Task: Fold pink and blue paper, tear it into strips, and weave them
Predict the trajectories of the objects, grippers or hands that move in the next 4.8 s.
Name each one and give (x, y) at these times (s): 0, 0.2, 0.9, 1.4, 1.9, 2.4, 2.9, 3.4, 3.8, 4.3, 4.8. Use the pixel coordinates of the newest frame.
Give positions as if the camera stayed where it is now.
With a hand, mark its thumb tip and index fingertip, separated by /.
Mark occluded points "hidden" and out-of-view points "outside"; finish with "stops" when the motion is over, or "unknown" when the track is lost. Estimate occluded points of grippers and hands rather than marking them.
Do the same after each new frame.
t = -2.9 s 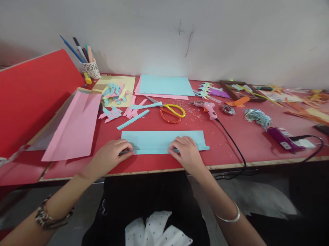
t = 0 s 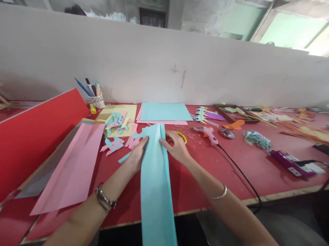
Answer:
long light blue paper sheet: (156, 184) (154, 187) (161, 184) (170, 179) (159, 193) (163, 197) (163, 197) (164, 199) (163, 200) stops
right hand: (161, 140)/(163, 139) (161, 141)/(163, 136) (161, 140)/(163, 143) (167, 136)/(169, 140) (159, 144)/(166, 147) (160, 138)/(166, 144) (161, 135)/(166, 144) (163, 138)/(169, 144) (160, 138)/(165, 145) (160, 140)/(165, 147) (158, 139)/(162, 145)

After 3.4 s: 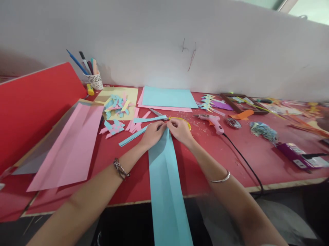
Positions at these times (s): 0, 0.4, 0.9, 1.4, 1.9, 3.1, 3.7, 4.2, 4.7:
long light blue paper sheet: (167, 183) (165, 184) (164, 185) (162, 183) (177, 176) (186, 169) stops
left hand: (166, 124)/(166, 131) (164, 122)/(163, 131) (164, 123)/(160, 131) (161, 123)/(157, 131) (144, 134)/(145, 127) (144, 171)/(149, 161) (142, 173)/(150, 162) stops
right hand: (167, 123)/(173, 129) (164, 123)/(169, 130) (164, 124)/(169, 132) (162, 124)/(166, 131) (167, 148)/(164, 148) (146, 154)/(150, 154) (149, 153)/(154, 154) (151, 152)/(156, 153) (155, 152)/(160, 153)

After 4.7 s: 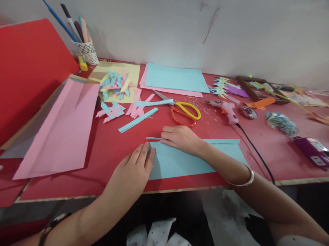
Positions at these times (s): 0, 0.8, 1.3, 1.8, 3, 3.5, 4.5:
long light blue paper sheet: (194, 161) (194, 161) (193, 160) (188, 169) stops
thin light blue paper strip: (204, 141) (168, 138) (171, 136) (167, 145) (178, 143) (180, 140) (185, 144)
left hand: (144, 162)/(152, 151) (146, 161)/(152, 151) (145, 161)/(152, 150) (162, 166)/(167, 157) (158, 168)/(167, 158) (156, 168)/(166, 158) (159, 169)/(166, 158)
right hand: (159, 140)/(165, 142) (167, 140)/(172, 141) (171, 140)/(177, 141) (168, 145)/(172, 147) (175, 147)/(182, 147) (180, 144)/(185, 146) (192, 144)/(196, 147)

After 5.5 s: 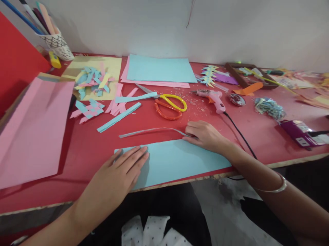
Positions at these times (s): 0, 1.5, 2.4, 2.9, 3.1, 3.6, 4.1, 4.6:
left hand: (137, 170)/(148, 156) (133, 170)/(147, 158) (133, 172)/(150, 157) stops
right hand: (183, 137)/(191, 139) (194, 137)/(200, 141) (201, 137)/(207, 142) (203, 137)/(207, 141) (202, 136)/(208, 141) (204, 136)/(209, 141) (206, 137)/(210, 142) (208, 136)/(212, 141)

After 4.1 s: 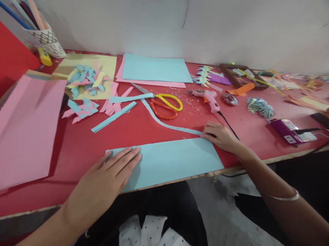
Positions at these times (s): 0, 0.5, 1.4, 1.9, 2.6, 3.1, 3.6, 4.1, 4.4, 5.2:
long light blue paper sheet: (166, 163) (165, 162) (168, 174) (152, 141) (118, 75) (68, 139) (57, 126) (28, 100) (11, 100) outside
thin light blue paper strip: (171, 127) (171, 127) (166, 126) (124, 138) (131, 142) (131, 142) (131, 142) (137, 142) (140, 139) (125, 96)
creased pink paper sheet: (26, 131) (26, 131) (26, 131) (26, 131) (26, 131) (26, 131) (26, 131) outside outside outside
left hand: (128, 173)/(141, 157) (127, 174)/(143, 157) (135, 184)/(144, 168) unknown
right hand: (201, 135)/(205, 140) (202, 135)/(207, 139) (196, 133)/(203, 140) (147, 159)/(148, 156) (147, 126)/(139, 86) (143, 114)/(134, 102) (144, 124)/(128, 123) (135, 124)/(133, 127) (137, 114)/(134, 120) (131, 64)/(120, 77)

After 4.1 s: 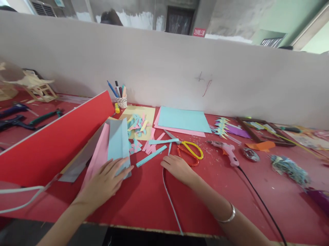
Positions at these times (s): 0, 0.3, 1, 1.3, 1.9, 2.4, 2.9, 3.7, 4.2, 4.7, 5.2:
long light blue paper sheet: (119, 145) (110, 142) (102, 146) stops
thin light blue paper strip: (164, 182) (170, 181) (173, 157) (170, 146) (169, 151) (172, 152) (169, 148) (165, 144) stops
creased pink paper sheet: (100, 159) (94, 166) (97, 159) stops
left hand: (118, 177)/(133, 169) (99, 171)/(111, 168) (180, 151)/(184, 153) (175, 150)/(173, 157) (172, 155)/(165, 159) (169, 154)/(166, 158) (168, 152)/(166, 154) (167, 146)/(164, 145) (164, 141)/(166, 143) (165, 143)/(165, 143) (166, 143)/(165, 144)
right hand: (165, 165)/(163, 167) (170, 160)/(166, 163) (177, 137)/(168, 139) (181, 138)/(172, 136) (172, 151)/(176, 153) (181, 149)/(185, 153) (172, 147)/(179, 152) (168, 147)/(172, 153) (167, 145)/(175, 151) (168, 145)/(177, 149) (168, 146)/(173, 147)

